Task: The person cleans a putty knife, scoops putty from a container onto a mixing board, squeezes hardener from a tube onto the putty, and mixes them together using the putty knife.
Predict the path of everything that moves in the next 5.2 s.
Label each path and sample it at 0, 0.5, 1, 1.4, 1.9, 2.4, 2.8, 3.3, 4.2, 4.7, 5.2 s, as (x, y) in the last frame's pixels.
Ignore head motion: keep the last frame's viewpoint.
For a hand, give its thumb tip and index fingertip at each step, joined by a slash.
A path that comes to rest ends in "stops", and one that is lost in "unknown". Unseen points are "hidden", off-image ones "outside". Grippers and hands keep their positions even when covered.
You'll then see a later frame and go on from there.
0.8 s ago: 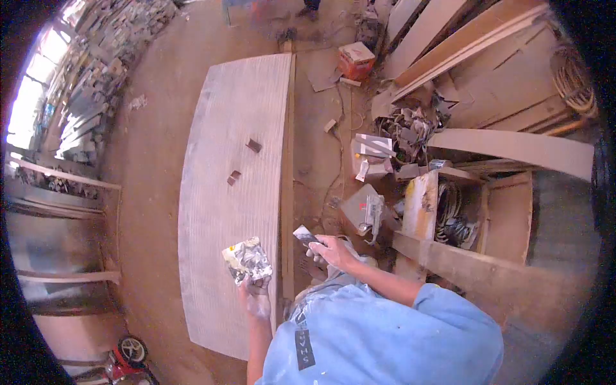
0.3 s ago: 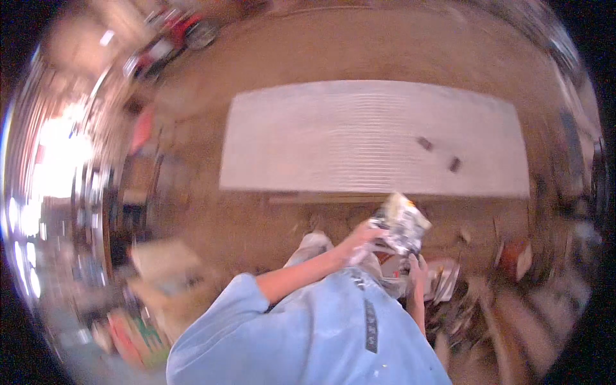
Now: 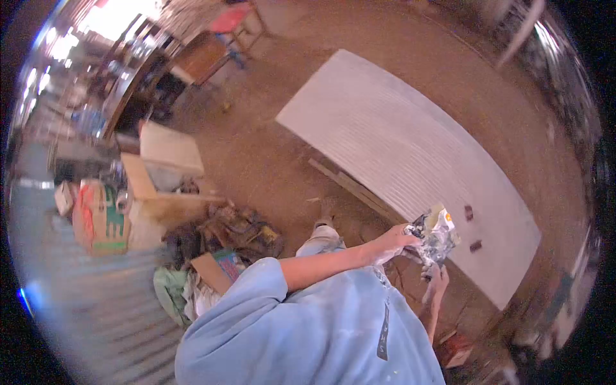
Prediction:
putty-smeared metal mixing board: (433, 234) (459, 253) (467, 257) (464, 252) (478, 260) (476, 259) (468, 256) (467, 261) (484, 256) (489, 252) (488, 249)
dark-handled putty knife: (430, 269) (474, 279) (486, 278) (483, 276) (486, 278) (476, 277) (472, 273) (490, 272) (510, 281) (500, 276) (500, 271)
left hand: (421, 240)/(429, 232) (455, 264)/(459, 256) (462, 267)/(466, 259) (459, 263)/(464, 256) (472, 277)/(475, 264) (468, 277)/(472, 268) (458, 271)/(462, 263) (459, 271)/(461, 256) (474, 268)/(477, 258) (479, 265)/(480, 252) (478, 264)/(479, 250)
right hand: (436, 264)/(432, 263) (478, 280)/(472, 280) (490, 279)/(483, 280) (487, 276)/(480, 275) (492, 280)/(483, 278) (482, 279)/(475, 276) (477, 275)/(470, 273) (491, 280)/(494, 267) (504, 291)/(512, 277) (496, 280)/(500, 265) (496, 275)/(502, 260)

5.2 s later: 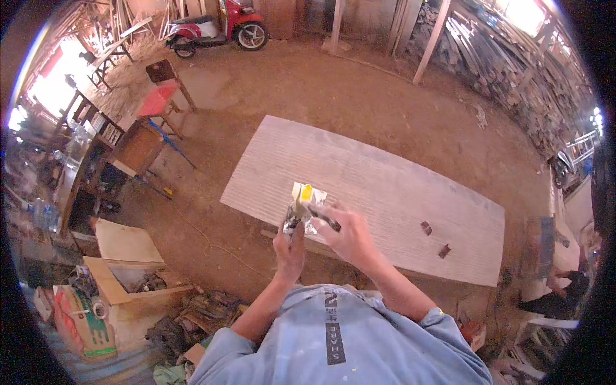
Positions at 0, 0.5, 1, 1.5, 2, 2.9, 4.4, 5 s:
putty-smeared metal mixing board: (306, 206) (326, 230) (317, 234) (301, 235) (329, 249) (505, 321) (556, 268) (559, 245)
dark-handled putty knife: (322, 216) (346, 202) (344, 213) (346, 218) (396, 276) (482, 342) hidden hidden
left hand: (301, 225)/(296, 213) (299, 232)/(310, 227) (296, 235)/(303, 223) (282, 233)/(293, 213) (305, 233)/(332, 221) (511, 309)/(507, 310) (557, 268)/(554, 267) (561, 244)/(558, 241)
right hand: (319, 223)/(315, 204) (351, 217)/(340, 197) (347, 227)/(335, 210) (341, 228)/(337, 206) (387, 286)/(393, 260) (485, 338)/(483, 331) (530, 316)/(527, 316) (549, 255)/(548, 253)

